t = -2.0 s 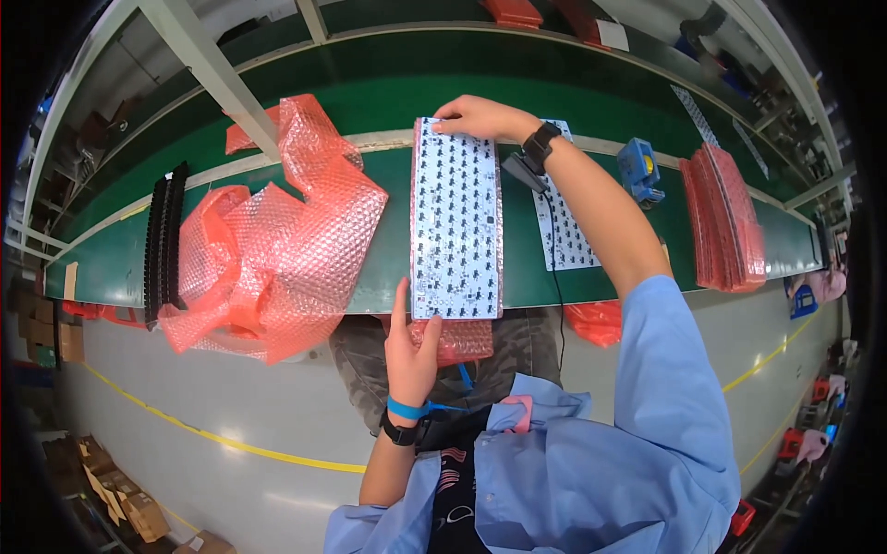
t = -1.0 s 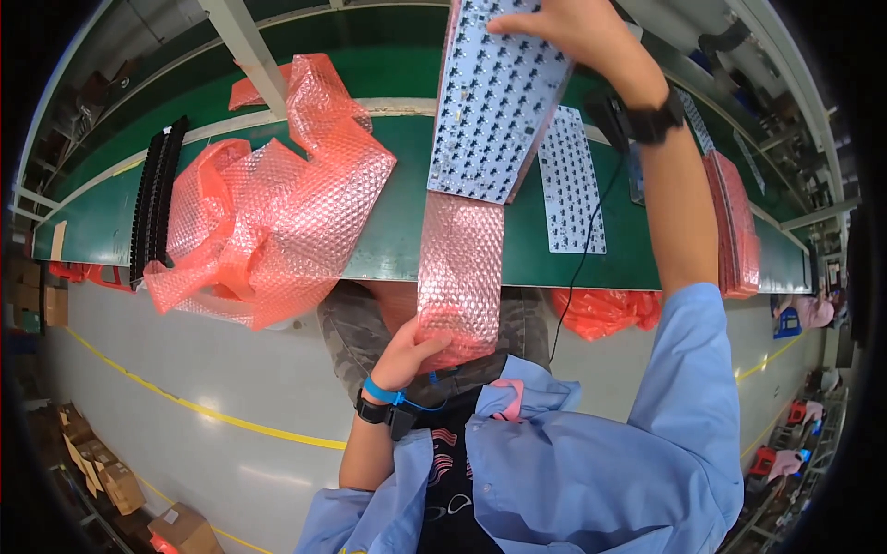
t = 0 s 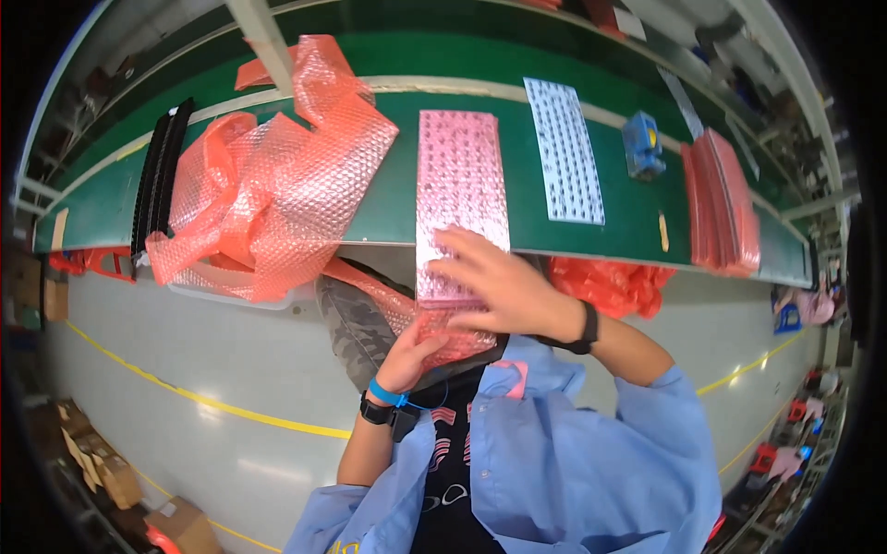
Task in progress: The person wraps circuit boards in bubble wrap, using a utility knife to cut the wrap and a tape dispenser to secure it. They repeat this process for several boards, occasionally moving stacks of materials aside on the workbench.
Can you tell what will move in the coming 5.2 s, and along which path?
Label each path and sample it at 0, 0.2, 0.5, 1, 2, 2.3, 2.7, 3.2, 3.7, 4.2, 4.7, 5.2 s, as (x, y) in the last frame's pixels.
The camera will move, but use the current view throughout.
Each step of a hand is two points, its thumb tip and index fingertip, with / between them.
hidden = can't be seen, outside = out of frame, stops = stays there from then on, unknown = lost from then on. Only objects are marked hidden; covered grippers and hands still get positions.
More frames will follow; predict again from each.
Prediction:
stack of circuit boards in pink bubble wrap: (462, 205) (457, 206) (442, 211) (444, 203) (430, 202) (428, 208) (441, 193) (456, 194) (458, 194) (455, 175) (457, 164) (449, 171)
long pink bubble wrap strip: (452, 337) (453, 331) (455, 342) (482, 338) (465, 292) (479, 323) (489, 316) (471, 322) (472, 314) (471, 331) stops
left hand: (444, 338)/(450, 315) (436, 339)/(446, 318) (421, 348)/(405, 310) (453, 307)/(481, 229) (450, 329)/(457, 273) (448, 326)/(455, 285) (448, 308)/(473, 257) (411, 280)/(376, 237) (452, 307)/(443, 279) (476, 372)/(483, 356) (465, 392)/(472, 395) (464, 398)/(476, 387)
right hand: (458, 314)/(441, 273) (517, 316)/(517, 294) (459, 319)/(448, 307) (468, 324)/(463, 287) (463, 355)/(463, 280) (466, 350)/(464, 282) (472, 333)/(477, 265) (503, 320)/(507, 278) (511, 296)/(518, 243) (468, 273)/(419, 251) (467, 266)/(424, 250) (446, 231)/(409, 192)

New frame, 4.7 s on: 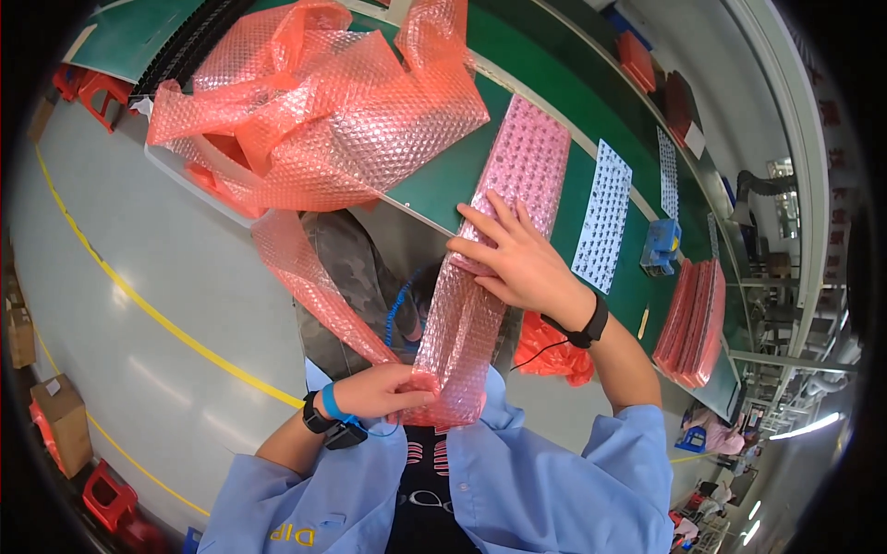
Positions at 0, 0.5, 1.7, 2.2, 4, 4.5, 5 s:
white circuit board: (601, 216) (601, 216) (601, 216) (601, 216) (542, 180) (522, 193) (522, 193)
white circuit board: (668, 173) (668, 173) (658, 139) (648, 118) (648, 118) (619, 104) (619, 94)
left hand: (433, 397)/(435, 402) (428, 402)/(440, 395) (420, 400)/(439, 372) (422, 393)/(440, 375) (425, 388)/(448, 368) (408, 389)/(425, 372) (415, 381)/(427, 358)
right hand: (485, 277)/(456, 244) (491, 238)/(477, 184) (625, 167)/(656, 177) (603, 162)/(636, 161) (511, 190)/(577, 182) (594, 138)/(636, 150) (594, 114)/(629, 130)

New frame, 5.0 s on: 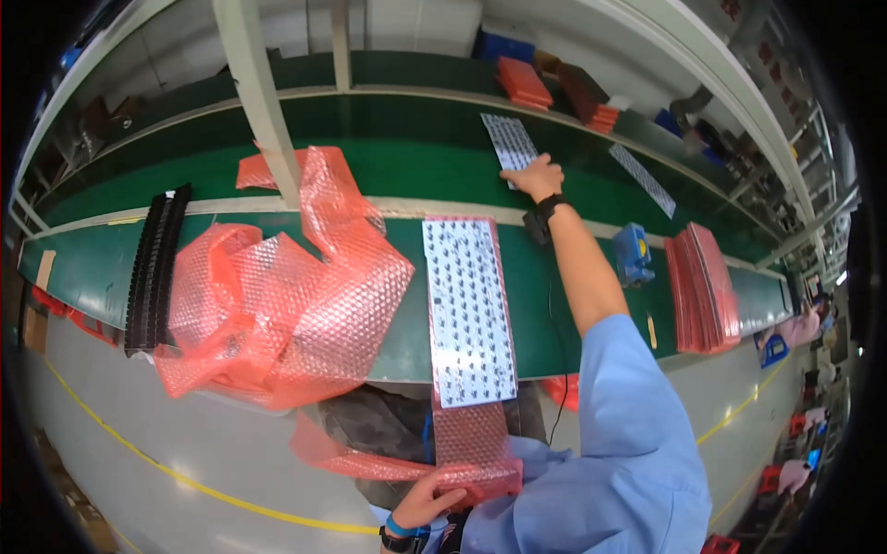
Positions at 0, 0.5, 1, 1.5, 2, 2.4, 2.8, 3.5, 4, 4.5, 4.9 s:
stack of circuit boards in pink bubble wrap: (468, 310) (468, 310) (461, 296) (460, 295) (458, 295) (472, 294) (481, 302) (460, 321) (463, 282) stops
white circuit board: (468, 310) (468, 310) (461, 292) (461, 292) (459, 292) (475, 293) (482, 301) (460, 318) (463, 279) stops
white circuit board: (511, 145) (585, 292) (577, 295) stops
left hand: (462, 492)/(465, 470) (462, 498)/(472, 475) (469, 507)/(478, 487) (469, 507)/(477, 490) (471, 505)/(475, 492) (469, 506)/(473, 492) (473, 507)/(478, 485) (475, 506)/(482, 489) (474, 500)/(483, 483) (480, 491)/(489, 473) (479, 489)/(490, 472)
right hand: (505, 172)/(544, 163) (571, 358)/(618, 328) (470, 399)/(434, 371) (464, 403)/(432, 370) (466, 406)/(429, 370) (459, 236)/(460, 210) (465, 232)/(473, 226) (449, 381)/(417, 346) (471, 384)/(433, 364) (469, 365)/(439, 352) (459, 369)/(429, 344)

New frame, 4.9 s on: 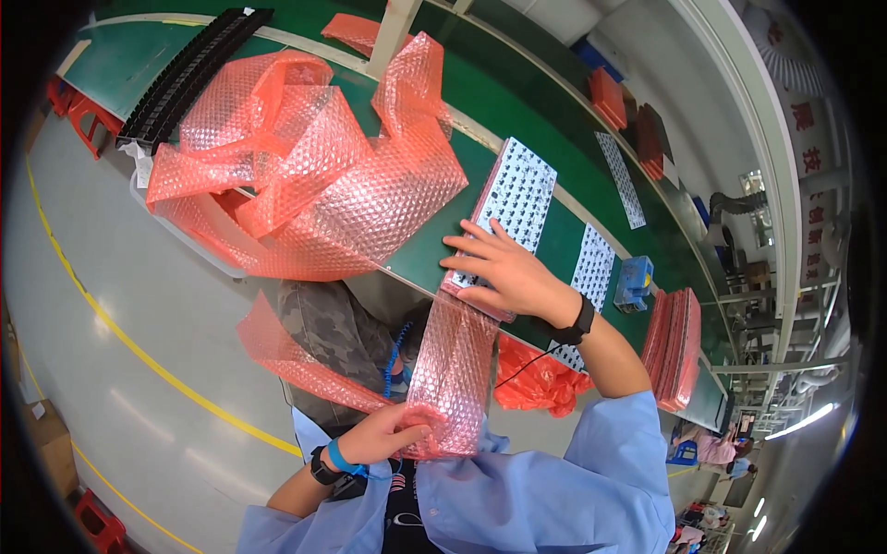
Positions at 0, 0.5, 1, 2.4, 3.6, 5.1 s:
long pink bubble wrap strip: (452, 375) (450, 374) (448, 374) (448, 378) (431, 361) (455, 334)
white circuit board: (507, 219) (501, 228) (499, 230) (513, 217) (522, 221) (531, 214)
left hand: (428, 432)/(444, 419) (425, 430)/(438, 414) (425, 429)/(436, 415) (421, 437)/(435, 424) (473, 304)/(505, 300) (451, 296)/(463, 301)
right hand: (465, 301)/(448, 263) (525, 173)/(534, 149) (524, 167)/(532, 154) (467, 302)/(450, 273) (433, 390)/(426, 387) (568, 157)/(559, 150)

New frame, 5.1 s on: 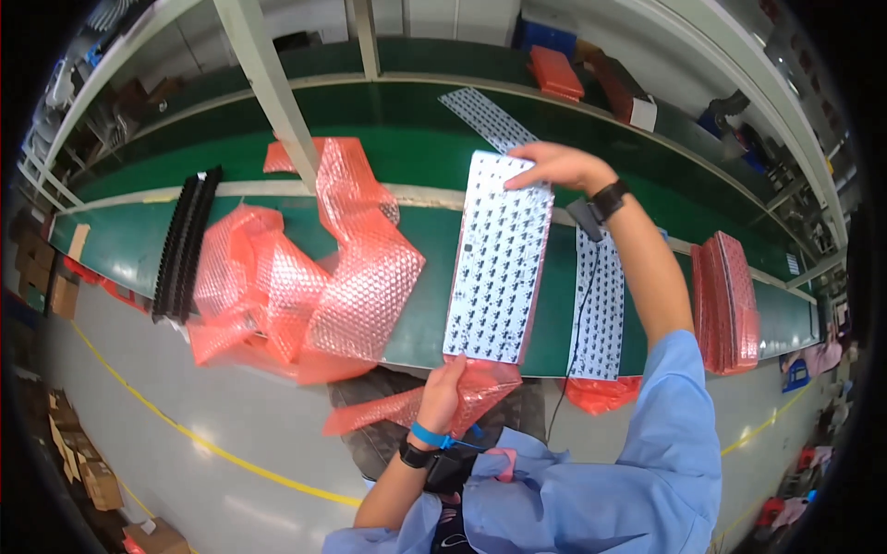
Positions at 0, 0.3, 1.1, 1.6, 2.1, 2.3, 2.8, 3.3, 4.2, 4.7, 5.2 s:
stack of circuit boards in pink bubble wrap: (499, 258) (527, 211) (513, 298) (506, 316) stops
long pink bubble wrap strip: (475, 391) (492, 361) (493, 439) (487, 452) (483, 448) (487, 445) (474, 433) stops
white circuit board: (499, 258) (520, 215) hidden hidden hidden hidden hidden hidden hidden hidden hidden
white circuit board: (488, 119) (488, 119) (488, 119) (448, 133) (505, 145) (537, 153) (721, 339) (680, 298) (674, 294) (673, 290) (674, 300)
yellow utility knife: (664, 342) (664, 342) (664, 342) (664, 342) (664, 342) (664, 342) (664, 342) (664, 342) (664, 342) (652, 342) (639, 342)
left hand: (459, 359)/(475, 357) (484, 391)/(503, 384) (485, 462)/(498, 463) (469, 490)/(475, 486) (464, 491)/(472, 478) (467, 491)/(476, 479) (470, 486)/(479, 479) (469, 478)/(479, 470) (480, 477)/(489, 470) stops
right hand: (506, 185)/(501, 178) (550, 192)/(566, 162) (507, 395)/(463, 364) (466, 180)/(497, 137) (484, 129)/(493, 132) (548, 107)/(528, 127) (721, 429)/(711, 398) (668, 342)/(693, 344) (665, 341)/(677, 333) (665, 352)/(668, 334) (634, 354)/(645, 339)

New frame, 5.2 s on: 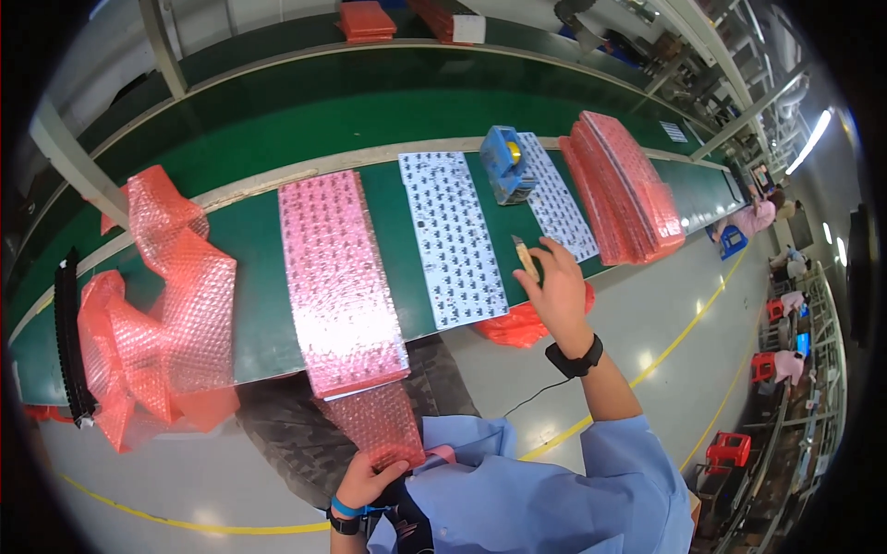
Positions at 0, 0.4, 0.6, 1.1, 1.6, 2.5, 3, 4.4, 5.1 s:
stack of circuit boards in pink bubble wrap: (341, 281) (341, 281) (341, 281) (321, 228) (308, 204) (313, 202) (304, 197) (324, 186) (324, 186)
long pink bubble wrap strip: (377, 425) (379, 426) (386, 424) (371, 390) (360, 380) (364, 385) (364, 364) (356, 333) (360, 333)
yellow utility knife: (525, 258) (539, 243) (422, 343) (324, 307) (343, 265) (438, 384) (344, 264) (384, 220) (381, 238)
left hand: (405, 467)/(413, 454) (382, 438)/(382, 418) (382, 425)/(382, 403) (380, 444)/(390, 416) (403, 483)/(409, 459) (338, 401)/(330, 367) (355, 391)/(343, 349) (332, 318)/(293, 266) (339, 309)/(296, 251)
right hand: (527, 273)/(533, 252) (534, 260)/(538, 250) (430, 355)/(424, 329) (348, 315)/(328, 299) (349, 286)/(350, 265) (419, 401)/(456, 392) (349, 278)/(333, 248) (386, 223)/(397, 233) (377, 242)/(388, 252)

